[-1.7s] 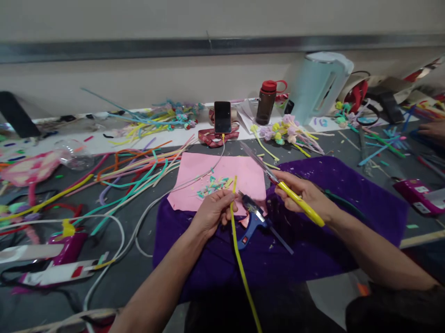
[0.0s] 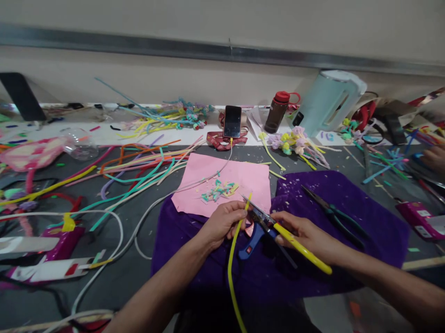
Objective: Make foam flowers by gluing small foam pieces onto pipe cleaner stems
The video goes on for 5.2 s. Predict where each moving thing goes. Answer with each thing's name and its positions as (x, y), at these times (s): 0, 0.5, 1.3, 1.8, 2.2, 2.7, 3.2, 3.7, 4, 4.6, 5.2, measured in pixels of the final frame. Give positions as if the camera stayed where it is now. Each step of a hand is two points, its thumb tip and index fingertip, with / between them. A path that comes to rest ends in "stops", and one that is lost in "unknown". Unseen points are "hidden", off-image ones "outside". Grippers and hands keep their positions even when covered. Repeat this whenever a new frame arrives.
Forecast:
bright yellow pipe cleaner: (230, 265) (232, 264) (237, 270) (235, 275) (227, 269) (228, 265) (236, 269) (235, 267) (234, 267) (236, 269) (238, 268)
yellow-handled scissors: (277, 228) (277, 226) (277, 212) (278, 213) (280, 223) (275, 219) (274, 215) (278, 226) (274, 224) (275, 215) (275, 228)
left hand: (248, 213)/(253, 212) (251, 211)/(253, 210) (255, 214)/(250, 224) (253, 215)/(249, 224) (251, 209)/(252, 211) (252, 210)/(252, 214) (254, 215)/(250, 223) (253, 210)/(253, 213) (253, 211)/(253, 213) (252, 214)/(250, 221) (252, 209)/(251, 218)
right hand: (276, 242)/(267, 223) (276, 241)/(268, 222) (274, 219)/(276, 221) (275, 219)/(276, 221) (278, 235)/(275, 227) (270, 227)/(267, 222) (271, 223)/(268, 222) (276, 241)/(272, 230) (271, 235)/(269, 229) (270, 224)/(267, 220) (274, 244)/(269, 231)

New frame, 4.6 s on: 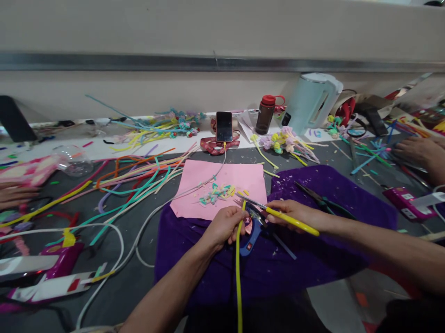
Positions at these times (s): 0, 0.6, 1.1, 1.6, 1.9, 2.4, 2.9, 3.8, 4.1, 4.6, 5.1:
bright yellow pipe cleaner: (238, 266) (239, 265) (238, 262) (237, 261) (237, 265) (238, 248) (237, 249) (238, 237) (238, 238) (239, 230) (239, 229)
yellow-handled scissors: (270, 211) (271, 223) (269, 213) (276, 210) (273, 223) (270, 211) (276, 218) (270, 210) (275, 220) (271, 214) (277, 219)
right hand: (266, 219)/(264, 217) (270, 237)/(266, 227) (265, 223)/(261, 219) (272, 223)/(268, 217) (273, 237)/(269, 228) (265, 221)/(262, 217) (276, 232)/(271, 223) (266, 219)/(264, 216) (275, 235)/(270, 225) (268, 225)/(265, 221) (276, 232)/(272, 224)

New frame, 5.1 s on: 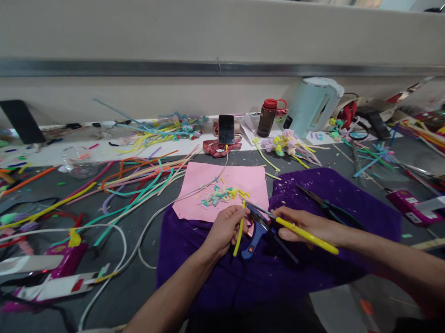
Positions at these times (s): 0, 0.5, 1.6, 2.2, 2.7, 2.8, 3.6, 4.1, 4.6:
bright yellow pipe cleaner: (241, 231) (242, 226) (242, 217) (241, 220) (242, 220) (242, 221) (238, 215) (241, 215) (243, 207)
yellow-handled scissors: (280, 221) (272, 216) (276, 215) (270, 221) (270, 219) (270, 219) (277, 224) (270, 223) (275, 217)
right hand: (278, 234)/(274, 226) (269, 227)/(266, 223) (272, 226)/(270, 222) (269, 233)/(262, 226) (269, 231)/(261, 226) (270, 231)/(262, 227) (278, 240)/(268, 224) (268, 234)/(258, 222) (273, 227)/(264, 218)

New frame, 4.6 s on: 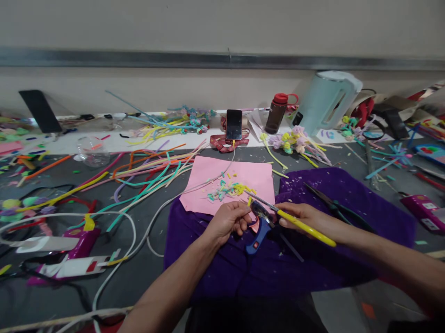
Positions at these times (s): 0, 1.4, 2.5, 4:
yellow-handled scissors: (282, 214) (304, 212) (315, 222) (315, 222)
left hand: (253, 207)/(249, 216) (252, 207)/(248, 214) (238, 203)/(234, 207) (241, 209)/(237, 215)
right hand: (280, 224)/(270, 214) (301, 224)/(292, 205) (285, 226)/(279, 213) (276, 163)/(272, 161)

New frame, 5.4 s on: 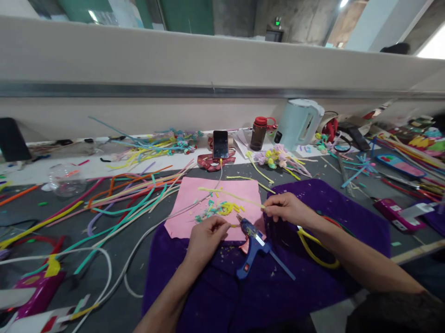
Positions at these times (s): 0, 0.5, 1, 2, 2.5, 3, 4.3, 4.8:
blue hot glue gun: (254, 240) (254, 240) (254, 240) (254, 240) (254, 240) (273, 228) (256, 263) (254, 262)
pale yellow-green pipe cleaner: (233, 195) (219, 223) (218, 265) (219, 264) (223, 266) (223, 272) (233, 286) (234, 288)
left hand: (228, 225)/(229, 224) (211, 218)/(216, 208) (213, 223)/(219, 227) (226, 223)/(225, 231) (229, 224)/(228, 229) (230, 225)/(227, 232) (247, 248)/(246, 251) (250, 248)/(249, 253)
right hand: (266, 211)/(265, 216) (254, 239)/(257, 248) (242, 237)/(249, 247) (249, 217)/(246, 216) (275, 259)/(269, 239) (295, 238)/(288, 225) (273, 309)/(251, 294) (274, 282)/(266, 262)

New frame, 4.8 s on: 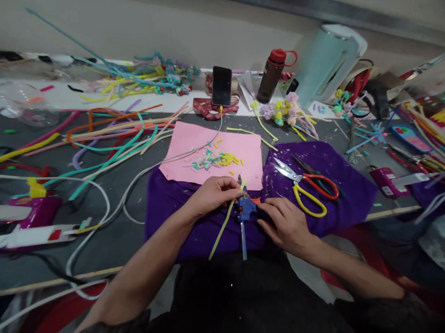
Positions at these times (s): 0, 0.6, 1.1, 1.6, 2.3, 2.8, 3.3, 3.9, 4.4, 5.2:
blue hot glue gun: (245, 206) (275, 177) (268, 175) (264, 174) (263, 176) (271, 172) (273, 170) (261, 164) stops
pale yellow-green pipe cleaner: (225, 222) (224, 209) (225, 209) (224, 210) (224, 211) (211, 205) (198, 198) (204, 216) (202, 222) (208, 219)
left hand: (245, 193)/(242, 197) (234, 175)/(231, 180) (235, 177)/(232, 182) (236, 178)/(232, 182) (235, 177)/(232, 181) (217, 166)/(216, 171) (201, 158)/(202, 162) (226, 173)/(223, 179) (231, 179)/(230, 186) (239, 195)/(237, 201)
right hand: (262, 221)/(257, 207) (283, 188)/(275, 193) (276, 190)/(268, 184) (271, 194)/(262, 181) (271, 191)/(263, 183) (278, 184)/(273, 180) (278, 177)/(278, 169) (253, 176)/(245, 172) (231, 175)/(229, 177) (242, 196)/(232, 195)

